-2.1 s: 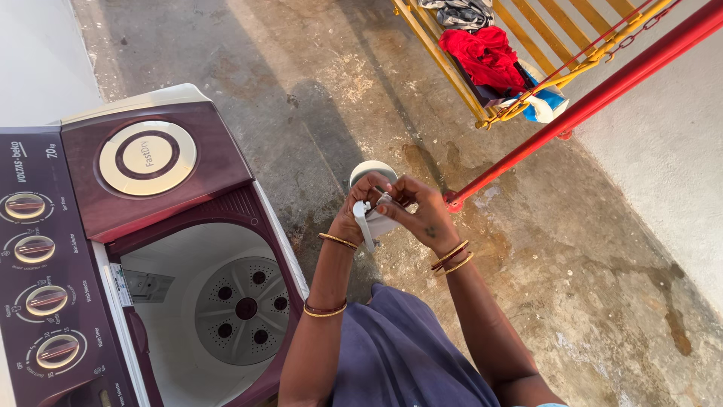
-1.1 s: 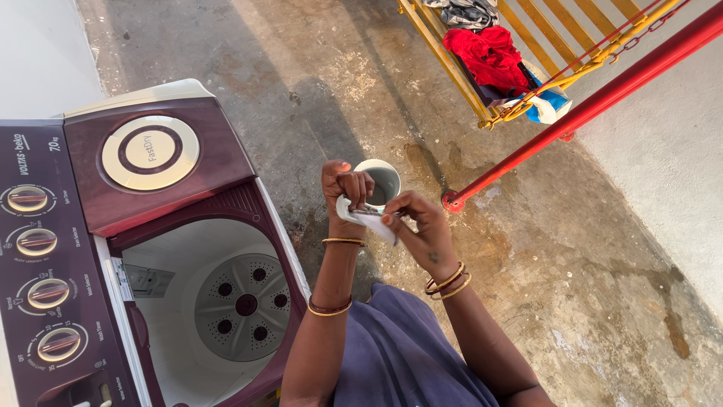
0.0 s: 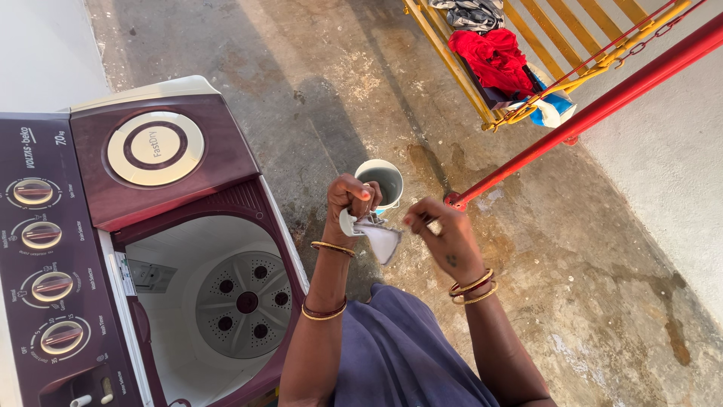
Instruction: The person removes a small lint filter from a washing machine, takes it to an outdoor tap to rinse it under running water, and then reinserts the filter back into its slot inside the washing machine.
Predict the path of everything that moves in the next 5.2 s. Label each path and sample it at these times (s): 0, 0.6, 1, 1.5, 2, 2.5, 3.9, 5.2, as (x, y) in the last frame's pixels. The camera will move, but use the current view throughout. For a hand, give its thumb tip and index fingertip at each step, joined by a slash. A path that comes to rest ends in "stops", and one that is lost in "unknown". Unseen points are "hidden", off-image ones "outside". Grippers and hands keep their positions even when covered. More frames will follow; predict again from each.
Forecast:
white mesh lint filter: (373, 234) (374, 236) (372, 237) (374, 239) (372, 239) (370, 241) (357, 246) (354, 244)
left hand: (356, 207)/(365, 197) (380, 218)/(375, 183) (374, 204)/(368, 181) (380, 184)/(376, 175) (386, 196)/(374, 177) (356, 207)/(344, 181) (347, 199)/(351, 178) (326, 203)/(321, 172)
right hand: (407, 221)/(410, 217) (369, 227)/(373, 216) (377, 225)/(377, 221) (372, 229)/(379, 216) (375, 232)/(374, 219) (394, 214)/(392, 219) (356, 239)/(358, 222) (364, 249)/(370, 244)

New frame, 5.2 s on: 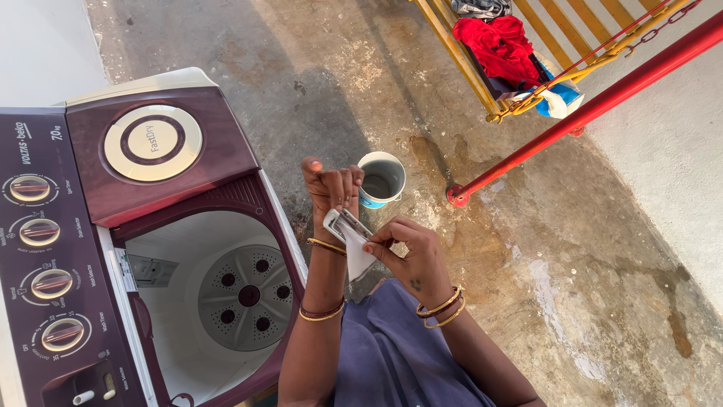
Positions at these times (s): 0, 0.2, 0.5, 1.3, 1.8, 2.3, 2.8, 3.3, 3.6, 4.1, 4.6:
white mesh lint filter: (355, 242) (352, 240) (354, 246) (360, 254) (377, 245) (382, 231) (369, 231) (368, 233) (367, 231) stops
left hand: (326, 200)/(321, 168) (323, 190)/(318, 163) (343, 198)/(343, 176) (355, 196)/(358, 179) (389, 183)/(401, 168) (379, 190)/(390, 168) (364, 183)/(352, 159) (358, 178)/(352, 159) (354, 179)/(351, 155) (351, 215)/(354, 150) (358, 180)/(355, 150)
right hand: (365, 247)/(372, 241) (373, 252)/(384, 251) (383, 217)/(388, 217) (363, 238)/(367, 226) (378, 235)/(375, 235) (382, 225)/(388, 223) (417, 212)/(425, 217) (379, 232)/(368, 219) (376, 227)/(368, 208) stops

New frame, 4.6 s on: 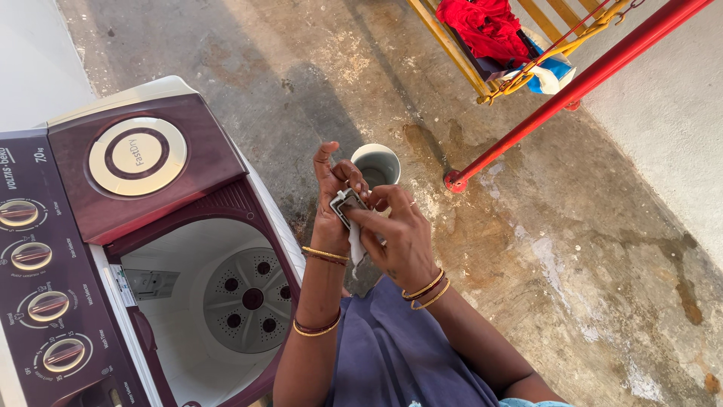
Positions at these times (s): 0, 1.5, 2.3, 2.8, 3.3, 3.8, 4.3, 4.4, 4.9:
white mesh lint filter: (352, 224) (350, 209) (354, 217) (357, 213) (376, 211) (376, 204) (376, 198) (374, 196) (372, 203)
left hand: (338, 179)/(335, 147) (336, 178)/(324, 148) (334, 169)/(311, 138) (340, 166)/(316, 134) (355, 158)/(340, 134) (374, 177)/(346, 139) (380, 165)/(363, 128) (383, 165)/(361, 135) (372, 153)/(358, 128)
right hand: (360, 230)/(349, 210) (351, 208)/(355, 199) (398, 193)/(387, 202) (440, 184)/(463, 184) (425, 202)/(438, 196) (373, 205)/(378, 191) (373, 200)/(379, 191) (372, 198)/(379, 188) (380, 210)/(384, 199)

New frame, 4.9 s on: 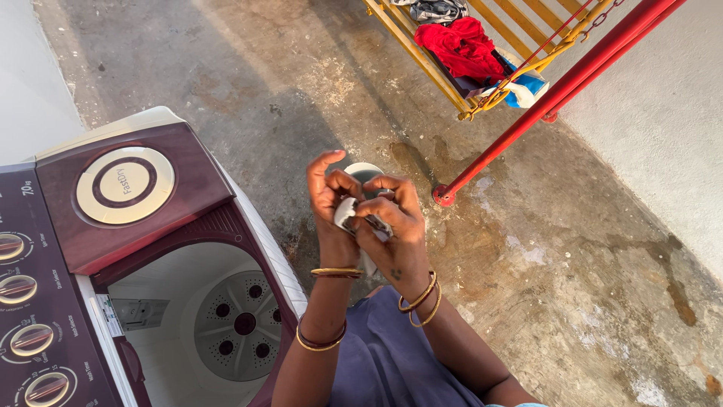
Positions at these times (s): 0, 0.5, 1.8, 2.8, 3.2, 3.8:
white mesh lint filter: (352, 217) (351, 229) (334, 225) (328, 230) stops
left hand: (351, 169)/(337, 147) (334, 189)/(318, 148) (326, 185)/(314, 168) (330, 205)/(289, 186) (317, 199)/(271, 185) (332, 192)/(312, 182)
right hand: (361, 223)/(364, 212) (396, 213)/(380, 202) (351, 227)/(354, 219) (348, 240)/(354, 234) (355, 257)/(361, 255) (335, 234)/(337, 225)

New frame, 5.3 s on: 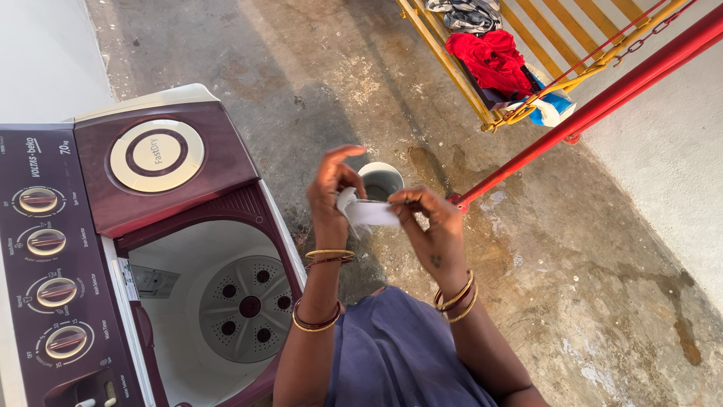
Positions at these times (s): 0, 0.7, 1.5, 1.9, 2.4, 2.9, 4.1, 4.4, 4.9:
white mesh lint filter: (365, 211) (374, 225) (377, 236) (366, 227) (376, 238) (377, 240) (374, 233) (356, 220) (353, 233)
left hand: (347, 167)/(357, 153) (366, 171)/(379, 150) (378, 180)/(390, 177) (356, 170)/(371, 163) (385, 187)/(397, 172) (387, 187)/(395, 176) (374, 180)/(387, 177) (332, 173)/(331, 164) (329, 201)/(334, 182)
right hand: (394, 207)/(393, 199) (378, 213)/(372, 199) (374, 225)/(385, 223) (380, 225)/(381, 219) (388, 219)/(380, 214) (378, 222)/(373, 220) (414, 200)/(403, 214) (344, 260)/(343, 236) (332, 262)/(327, 231)

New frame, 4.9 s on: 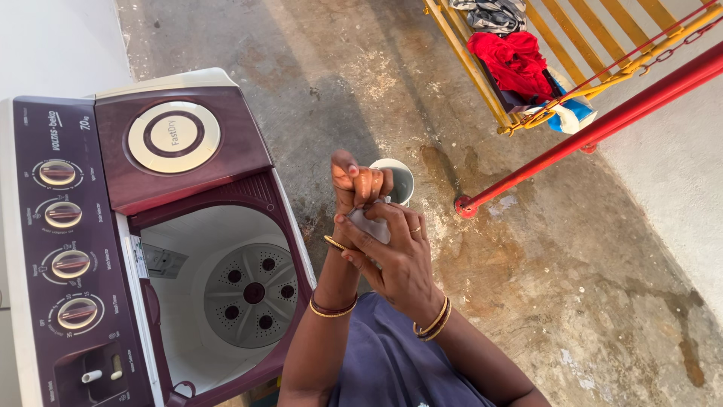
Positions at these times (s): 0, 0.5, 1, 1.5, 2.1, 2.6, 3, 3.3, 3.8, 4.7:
white mesh lint filter: (368, 226) (366, 224) (371, 237) (378, 230) (391, 224) (379, 223) (379, 219) (369, 227) (380, 213) (362, 219)
left hand: (346, 191)/(352, 173) (348, 197)/(350, 167) (334, 215)/(319, 157) (348, 186)/(336, 134) (379, 166)/(393, 151) (356, 165)/(352, 142) (357, 169)/(353, 150) (349, 170)/(344, 149) (356, 168)/(350, 146) (341, 171)/(335, 148)
right hand: (345, 253)/(343, 222) (346, 251)/(345, 212) (383, 214)/(396, 194) (387, 213)/(392, 197) (397, 212)/(398, 205) (366, 225)/(371, 222) (368, 215)/(372, 216) (357, 231)/(362, 233) (391, 193)/(387, 197) (354, 233)/(364, 233)

